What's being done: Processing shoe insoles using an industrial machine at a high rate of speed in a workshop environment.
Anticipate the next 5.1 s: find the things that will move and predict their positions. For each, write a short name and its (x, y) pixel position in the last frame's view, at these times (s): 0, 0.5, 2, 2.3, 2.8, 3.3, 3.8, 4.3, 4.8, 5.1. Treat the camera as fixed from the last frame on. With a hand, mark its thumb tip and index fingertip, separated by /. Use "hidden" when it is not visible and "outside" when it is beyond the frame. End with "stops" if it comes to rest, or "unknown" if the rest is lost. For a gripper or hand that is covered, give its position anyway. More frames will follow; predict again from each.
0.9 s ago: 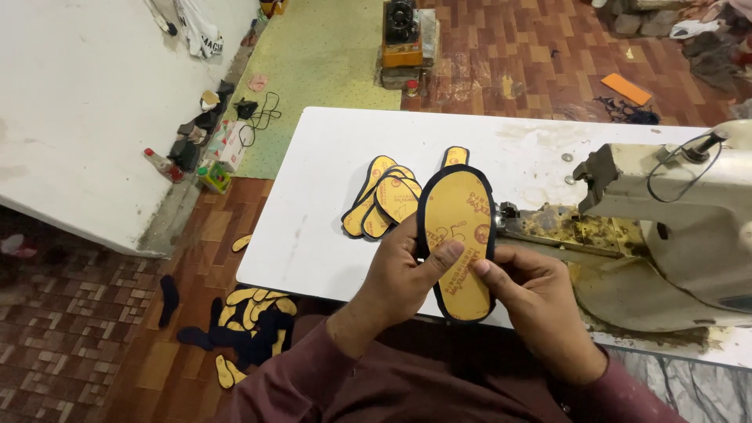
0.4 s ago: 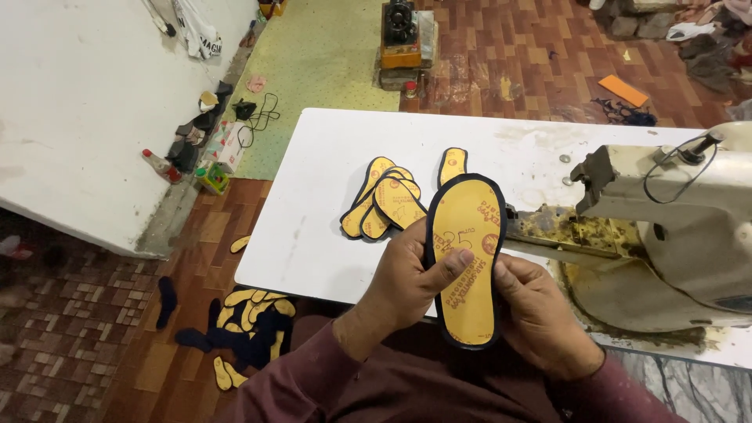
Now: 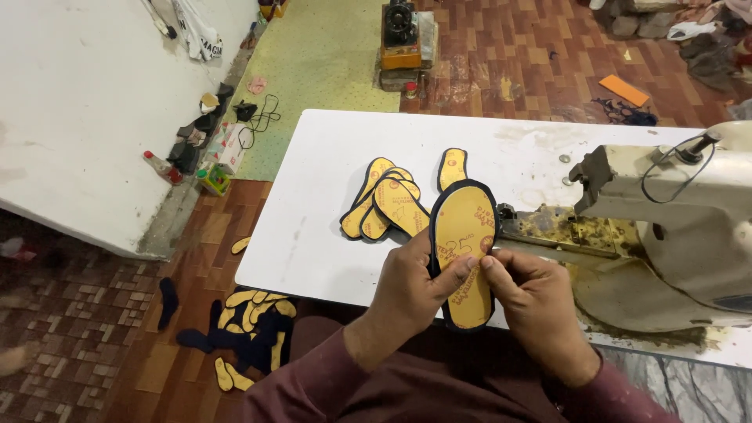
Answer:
yellow insole with dark edging: (464, 253) (465, 227) (476, 196) (473, 188) (459, 181) (439, 199) (448, 208) (455, 220) (460, 234) (465, 253)
left hand: (472, 260)/(469, 237) (463, 224)/(457, 219) (479, 200)/(453, 205) (479, 194)/(450, 200) (464, 187)/(445, 199) (461, 204)/(445, 214) (469, 205)/(456, 163) (473, 213)/(474, 201) (479, 215)/(464, 207) (481, 231)/(460, 223)
right hand: (484, 261)/(481, 284) (513, 267)/(484, 265) (477, 284)/(491, 253) stops

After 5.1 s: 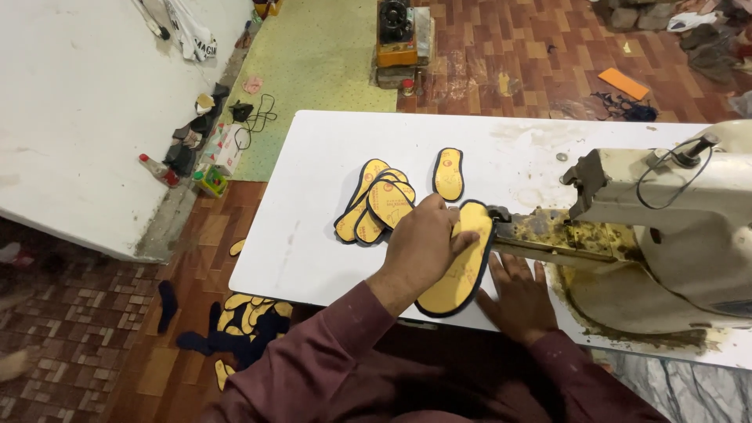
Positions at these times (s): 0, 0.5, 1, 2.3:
yellow insole with dark edging: (459, 260) (473, 234) (457, 198) (454, 219)
left hand: (475, 238)/(454, 229) (470, 244)/(449, 207) (457, 211)/(441, 210) (471, 210)/(472, 198)

